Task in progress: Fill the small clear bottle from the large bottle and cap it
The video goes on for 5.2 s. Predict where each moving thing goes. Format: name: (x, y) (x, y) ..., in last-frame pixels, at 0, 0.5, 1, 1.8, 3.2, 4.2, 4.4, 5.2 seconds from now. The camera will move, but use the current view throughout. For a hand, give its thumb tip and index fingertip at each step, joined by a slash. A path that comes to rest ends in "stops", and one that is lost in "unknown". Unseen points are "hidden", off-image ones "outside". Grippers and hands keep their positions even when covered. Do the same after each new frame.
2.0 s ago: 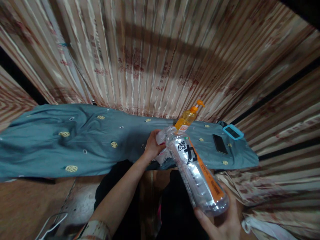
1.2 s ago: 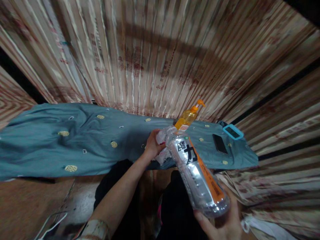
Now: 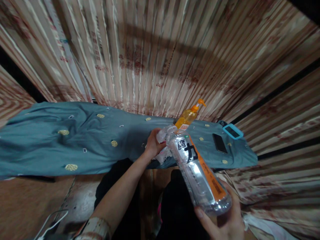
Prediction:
right hand: (198, 198)/(218, 183) (197, 199)/(223, 178) (198, 199)/(220, 181) (198, 199)/(222, 182) (203, 198)/(227, 178) (199, 194)/(229, 176) stops

